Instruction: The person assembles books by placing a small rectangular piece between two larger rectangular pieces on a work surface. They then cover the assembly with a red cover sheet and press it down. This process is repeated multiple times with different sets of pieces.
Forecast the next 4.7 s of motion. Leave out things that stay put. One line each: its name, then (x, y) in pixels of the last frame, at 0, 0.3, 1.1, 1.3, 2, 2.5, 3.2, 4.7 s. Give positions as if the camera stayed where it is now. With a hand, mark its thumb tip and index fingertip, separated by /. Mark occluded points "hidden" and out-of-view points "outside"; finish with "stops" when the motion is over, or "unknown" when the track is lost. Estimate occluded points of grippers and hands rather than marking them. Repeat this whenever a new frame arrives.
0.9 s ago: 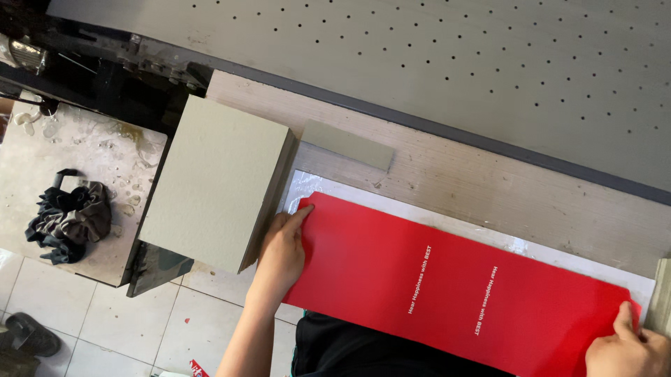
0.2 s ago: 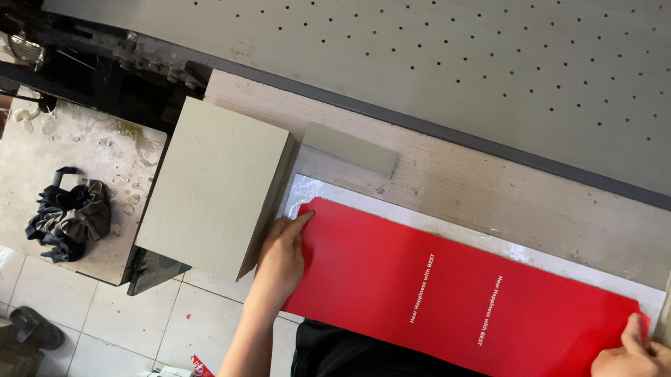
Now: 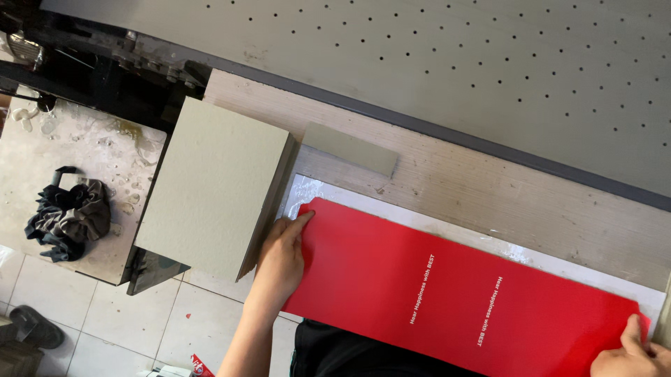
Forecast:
left hand: (294, 236)/(309, 213) (293, 238)/(309, 213) (292, 237)/(309, 211) (292, 237)/(309, 212) (292, 237)/(310, 210) (297, 235)/(309, 210) (458, 284)/(464, 245) (347, 256)/(337, 219)
right hand: (633, 331)/(634, 323) (638, 340)/(635, 320) (637, 326)/(634, 323) (640, 330)/(635, 320) (636, 319)/(626, 338) (620, 335)/(624, 311) (473, 283)/(498, 257) (535, 333)/(574, 315)

